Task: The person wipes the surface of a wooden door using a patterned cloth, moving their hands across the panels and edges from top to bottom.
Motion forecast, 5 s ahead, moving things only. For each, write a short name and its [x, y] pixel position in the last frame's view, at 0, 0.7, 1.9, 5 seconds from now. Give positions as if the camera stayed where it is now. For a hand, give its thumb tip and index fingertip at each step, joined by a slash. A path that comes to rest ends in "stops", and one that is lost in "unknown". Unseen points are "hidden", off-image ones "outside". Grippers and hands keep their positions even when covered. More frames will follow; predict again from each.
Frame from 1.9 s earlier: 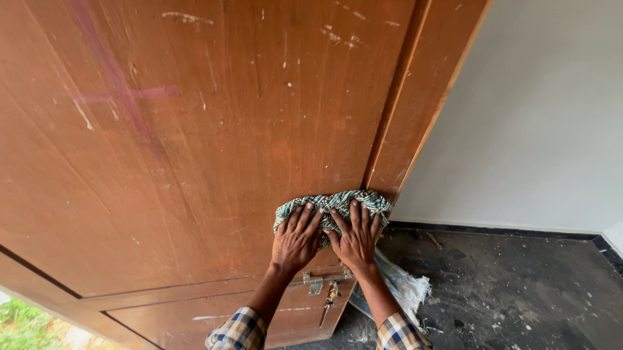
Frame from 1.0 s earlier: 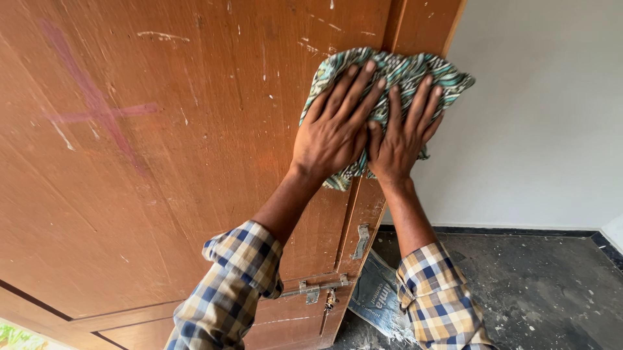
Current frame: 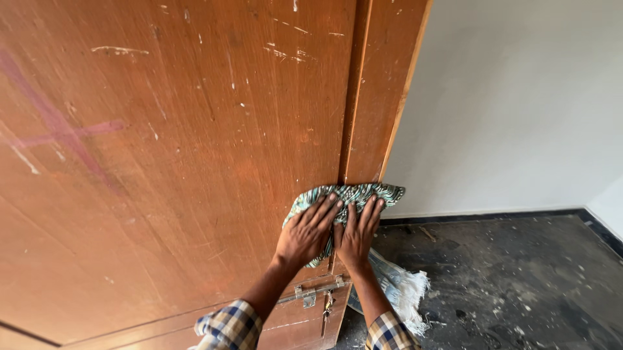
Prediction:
green patterned cloth: [341, 212] [349, 206] [390, 114] hidden
left hand: [330, 228]/[337, 201] [346, 218]/[352, 189] [392, 118]/[387, 72] unknown
right hand: [340, 218]/[353, 200] [355, 210]/[378, 189] [401, 102]/[448, 57] unknown

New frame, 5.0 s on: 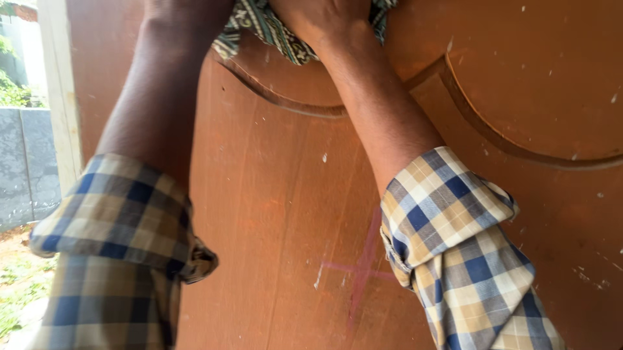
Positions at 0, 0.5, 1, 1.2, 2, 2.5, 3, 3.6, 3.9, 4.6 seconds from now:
green patterned cloth: hidden [280, 23] outside outside outside outside [466, 101] [372, 74] [332, 66] [284, 41]

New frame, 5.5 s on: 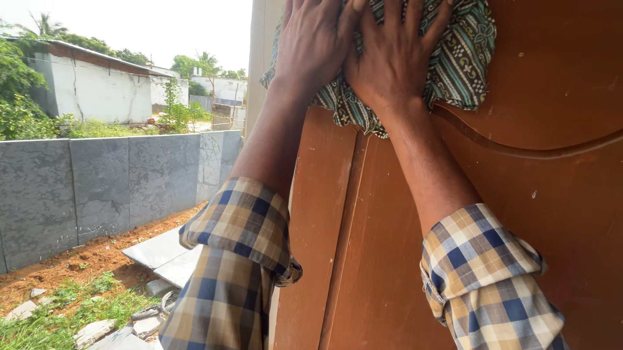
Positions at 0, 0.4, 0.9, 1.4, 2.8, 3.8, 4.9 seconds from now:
green patterned cloth: [380, 49] [391, 65] [383, 112] [374, 165] [357, 165] [356, 245] [345, 319]
right hand: [350, 33]/outside [363, 42]/[364, 1] [346, 111]/[349, 68] [333, 178]/[330, 143] [312, 181]/[320, 156] [314, 262]/[322, 239] [319, 344]/[309, 312]

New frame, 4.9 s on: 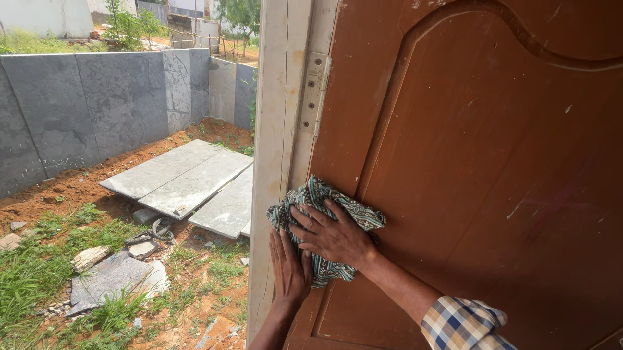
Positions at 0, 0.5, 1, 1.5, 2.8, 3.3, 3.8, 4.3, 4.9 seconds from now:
green patterned cloth: [324, 227] [340, 177] [368, 113] [412, 86] outside outside outside outside outside
left hand: [307, 249]/[281, 230] [319, 203]/[288, 178] [353, 126]/[322, 83] [409, 93]/[408, 39] outside outside outside outside outside
right hand: [301, 248]/[291, 223] [314, 202]/[300, 171] [353, 116]/[354, 75] [415, 86]/[446, 45] outside outside outside outside outside

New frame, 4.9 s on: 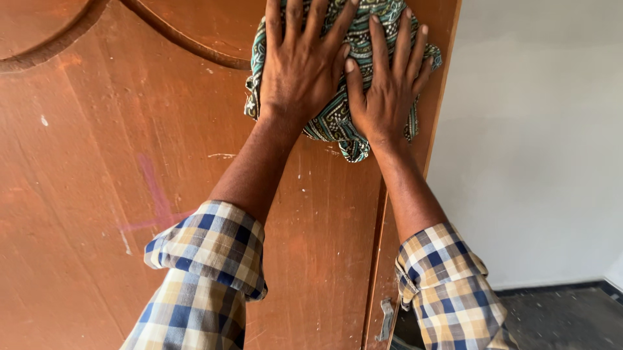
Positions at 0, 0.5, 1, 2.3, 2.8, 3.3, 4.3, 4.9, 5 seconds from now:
green patterned cloth: [339, 63] [333, 81] [369, 119] [374, 229] [373, 270] [370, 298] outside outside outside
right hand: [352, 62]/[374, 23] [375, 47]/[379, 51] [393, 99]/[401, 73] [393, 241]/[399, 209] [391, 280]/[399, 255] [383, 303]/[391, 278] outside/[204, 347] outside outside

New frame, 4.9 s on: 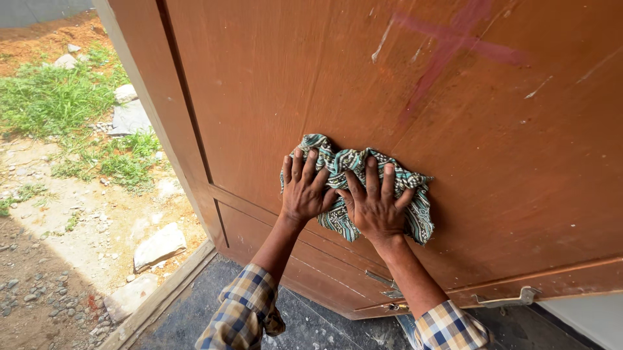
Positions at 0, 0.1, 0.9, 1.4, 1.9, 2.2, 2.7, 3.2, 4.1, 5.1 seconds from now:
green patterned cloth: [355, 188] [345, 182] [290, 167] [261, 167] [243, 172] [257, 192] [287, 212] [324, 232] [450, 288] [494, 291]
left hand: [338, 187]/[327, 162] [328, 182]/[316, 156] [277, 173]/[250, 149] [248, 171]/[217, 153] [234, 172]/[205, 163] [260, 194]/[226, 185] [282, 213]/[253, 204] [319, 233]/[291, 221] [436, 284]/[406, 271] [489, 304]/[472, 282]
right hand: [339, 192]/[349, 167] [328, 187]/[334, 161] [269, 173]/[257, 143] [241, 169]/[225, 142] [226, 170]/[205, 148] [245, 193]/[224, 171] [276, 215]/[255, 199] [323, 233]/[300, 218] [457, 291]/[438, 279] [521, 312]/[510, 296]

